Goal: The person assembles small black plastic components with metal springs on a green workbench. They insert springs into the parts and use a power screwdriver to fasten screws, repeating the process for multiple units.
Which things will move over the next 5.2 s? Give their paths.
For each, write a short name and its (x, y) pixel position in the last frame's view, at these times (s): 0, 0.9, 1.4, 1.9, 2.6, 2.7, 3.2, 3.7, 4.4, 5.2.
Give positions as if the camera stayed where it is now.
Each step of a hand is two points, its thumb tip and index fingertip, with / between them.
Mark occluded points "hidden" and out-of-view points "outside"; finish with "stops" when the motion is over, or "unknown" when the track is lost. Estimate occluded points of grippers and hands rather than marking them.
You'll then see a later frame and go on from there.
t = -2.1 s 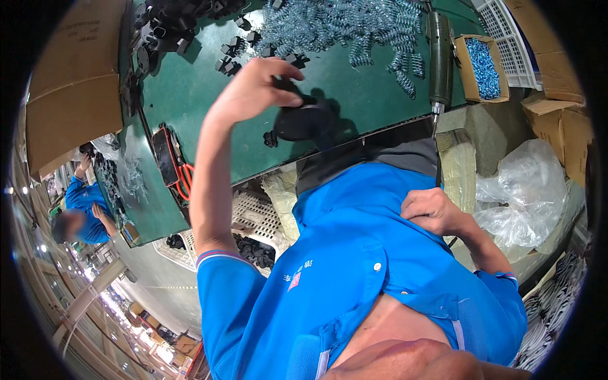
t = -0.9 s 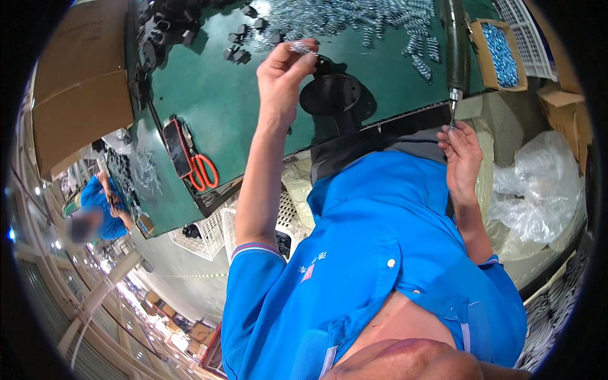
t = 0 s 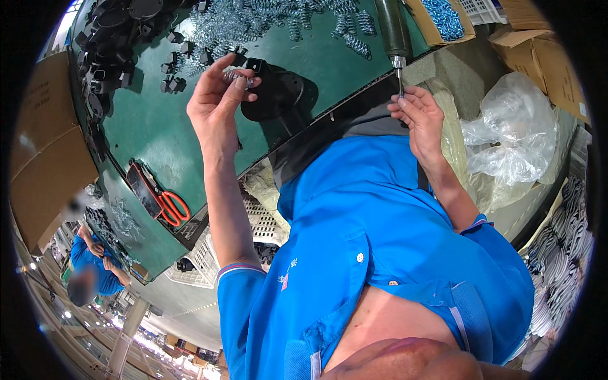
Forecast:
black round plastic housing: (273, 95) (273, 95) (270, 94) (277, 94) (295, 82) (296, 82) (292, 80) (292, 79) (315, 114) (324, 98)
metal coil spring: (239, 79) (285, 95) (258, 66) (268, 58) (281, 48) (283, 48) hidden hidden hidden hidden
small black plastic block: hidden (222, 65) (222, 57) (222, 50) (278, 43) (277, 43) (264, 53) (279, 42) (305, 70) (325, 72)
left hand: (243, 78)/(237, 60) (285, 102)/(279, 80) (263, 66)/(254, 58) (268, 66)/(257, 57) (289, 67)/(268, 47) (291, 67)/(269, 47) (294, 65)/(272, 47) (263, 68)/(273, 57) (291, 87)/(293, 65) (328, 88)/(320, 63)
right hand: (402, 98)/(402, 88) (300, 100)/(296, 98) (300, 18)/(294, 6) (240, 48)/(227, 44) (304, 40)/(291, 29) (304, 39)/(293, 28) (289, 50)/(274, 38) (290, 45)/(291, 34) (315, 79)/(315, 66) (342, 78)/(328, 65)

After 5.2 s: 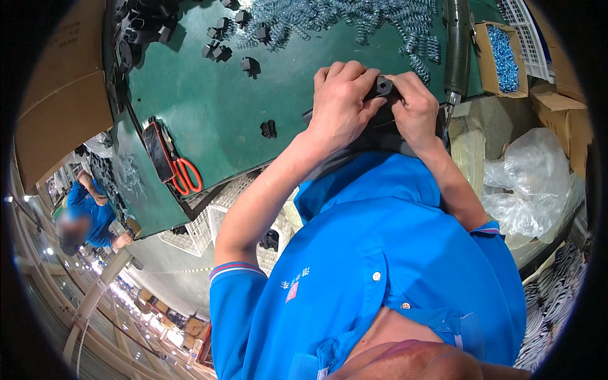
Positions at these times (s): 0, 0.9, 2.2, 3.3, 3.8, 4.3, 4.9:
dark green power screwdriver: (457, 47) (481, 64) (466, 77) (477, 41) (472, 19) (455, 42) (455, 42)
black round plastic housing: (375, 112) (357, 100) (354, 94) (355, 100) (355, 97) (233, 244) hidden
small black plastic block: (384, 86) (390, 86) (396, 84) hidden (389, 81) hidden hidden
small blue screw: hidden (442, 137) (386, 97) hidden (391, 80) hidden hidden
left hand: (380, 102)/(379, 74) (380, 98)/(383, 73) (384, 94)/(384, 76) (386, 95)/(382, 84) (381, 95)/(381, 75) (237, 237)/(231, 233) (127, 74)/(113, 85)
right hand: (394, 94)/(385, 78) (481, 61)/(470, 40) (445, 44)/(451, 19) (383, 73)/(387, 23) (458, 34)/(475, 18) (502, 48)/(508, 45) (510, 76)/(513, 69)

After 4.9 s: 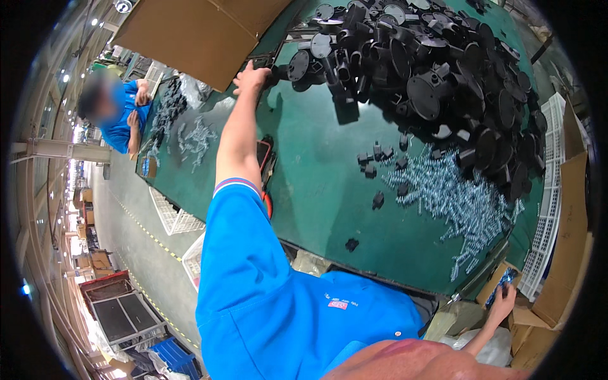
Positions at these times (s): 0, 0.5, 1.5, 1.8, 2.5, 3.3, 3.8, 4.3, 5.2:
black round plastic housing: hidden hidden (320, 152) (325, 149) (409, 267) (412, 270) stops
black round plastic housing: hidden (345, 139) (363, 208) stops
black round plastic housing: hidden (335, 99) (367, 166) stops
metal coil spring: hidden hidden hidden hidden hidden hidden (412, 201) (389, 233) (431, 251)
small black plastic block: hidden hidden hidden hidden hidden hidden hidden (424, 237) (446, 260)
left hand: (269, 72)/(249, 62) (331, 84)/(327, 75) (320, 142)/(306, 128) (312, 130)/(306, 124) (407, 258)/(404, 242) (419, 204)/(422, 201) (405, 199)/(403, 192) (387, 235)/(388, 227) (428, 254)/(433, 247)
right hand: (500, 290)/(506, 286) (502, 283)/(510, 279) (445, 310)/(446, 306) (431, 308)/(437, 303) (437, 307)/(445, 300) (452, 279)/(458, 269) (414, 222)/(415, 214) (426, 247)/(424, 232) (441, 266)/(448, 255)

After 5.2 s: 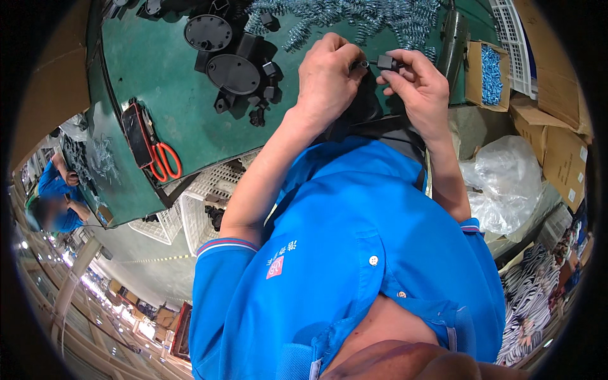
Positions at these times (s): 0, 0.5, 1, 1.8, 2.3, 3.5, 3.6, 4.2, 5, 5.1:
dark green power screwdriver: (452, 49) (452, 49) (452, 49) (452, 49) (452, 49) (482, 75) (485, 71) (458, 47) (450, 37) (435, 30)
black round plastic housing: (361, 100) (359, 98) (357, 114) (355, 115) (357, 105) (337, 88) (338, 87) (336, 87) (334, 93) (334, 92)
small black plastic block: (387, 63) (370, 69) (373, 85) (377, 94) (369, 80) (377, 78) stops
small blue screw: hidden hidden hidden hidden hidden (417, 128) (411, 118) (376, 80) stops
left hand: (360, 71)/(359, 58) (350, 90)/(332, 60) (355, 92)/(357, 75) (362, 104)/(358, 69) (368, 94)/(365, 69) (365, 87)/(369, 66) stops
right hand: (385, 74)/(386, 56) (368, 74)/(378, 65) (369, 94)/(373, 83) (371, 103)/(372, 91) (378, 87)/(371, 72) (486, 64)/(478, 43) (491, 59)/(482, 40) (437, 34)/(442, 17) (371, 53)/(380, 35) (390, 47)/(395, 18)

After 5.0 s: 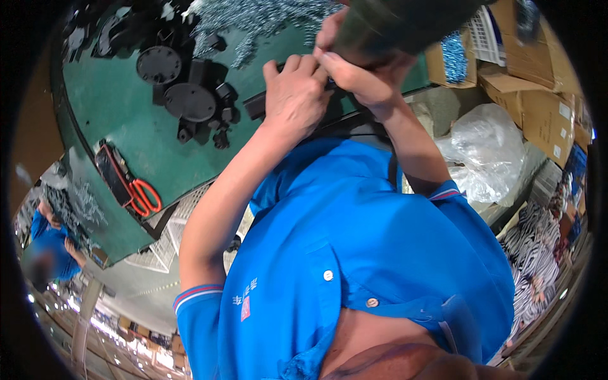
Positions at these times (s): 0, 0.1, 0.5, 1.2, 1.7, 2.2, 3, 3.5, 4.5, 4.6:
dark green power screwdriver: (399, 24) (378, 20) (443, 20) (411, 43) stops
black round plastic housing: (293, 100) (293, 99) (296, 94) (316, 122) (312, 136) (209, 214) hidden hidden hidden hidden
black round plastic housing: (190, 102) (190, 102) (190, 102) (190, 102) (190, 102) (190, 102) (178, 101) (305, 97) (316, 85) (316, 85)
metal coil spring: hidden hidden hidden hidden hidden hidden hidden hidden (363, 28) (337, 38)
small black plastic block: (336, 78) (336, 78) (336, 77) (334, 90) (326, 103) hidden hidden hidden hidden hidden
small black plastic block: hidden hidden hidden hidden hidden hidden hidden hidden (250, 81) (263, 77)
left hand: (326, 91)/(325, 69) (326, 90)/(324, 69) (329, 87)/(328, 68) (339, 108)/(326, 87) (328, 114)/(317, 109) (223, 217)/(215, 208) (176, 133)/(156, 123) (304, 65)/(276, 45) (255, 83)/(243, 62) (268, 81)/(254, 60)
right hand: (318, 56)/(325, 36) (334, 48)/(336, 16) (418, 24)/(428, 19) (335, 78)/(334, 105) (324, 84)/(338, 111) (307, 237)/(292, 208) (334, 129)/(337, 110) (366, 40)/(380, 43) (364, 35)/(366, 21) (342, 41)/(342, 28)

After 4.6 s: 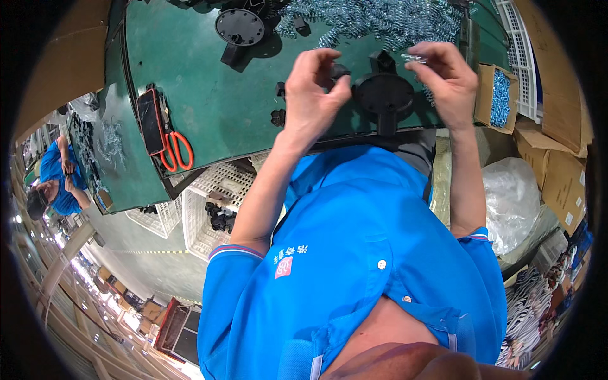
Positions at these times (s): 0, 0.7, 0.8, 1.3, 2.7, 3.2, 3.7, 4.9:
black round plastic housing: (384, 94) (390, 98) (386, 97) (398, 95) stops
metal coil spring: (414, 59) (388, 64) (387, 64) (386, 57) stops
small black plastic block: (338, 72) (368, 77) (366, 74) (380, 78) (362, 82) (362, 84) stops
left hand: (342, 77)/(335, 54) (370, 86)/(363, 55) (369, 87)/(366, 63) (382, 87)/(379, 66) (366, 93)/(363, 70) (367, 97)/(364, 75) (369, 99)/(364, 76) (370, 101)/(366, 79)
right hand: (416, 63)/(419, 52) (385, 68)/(391, 58) (385, 73)/(392, 58) (492, 97)/(493, 99) (448, 140)/(450, 132) stops

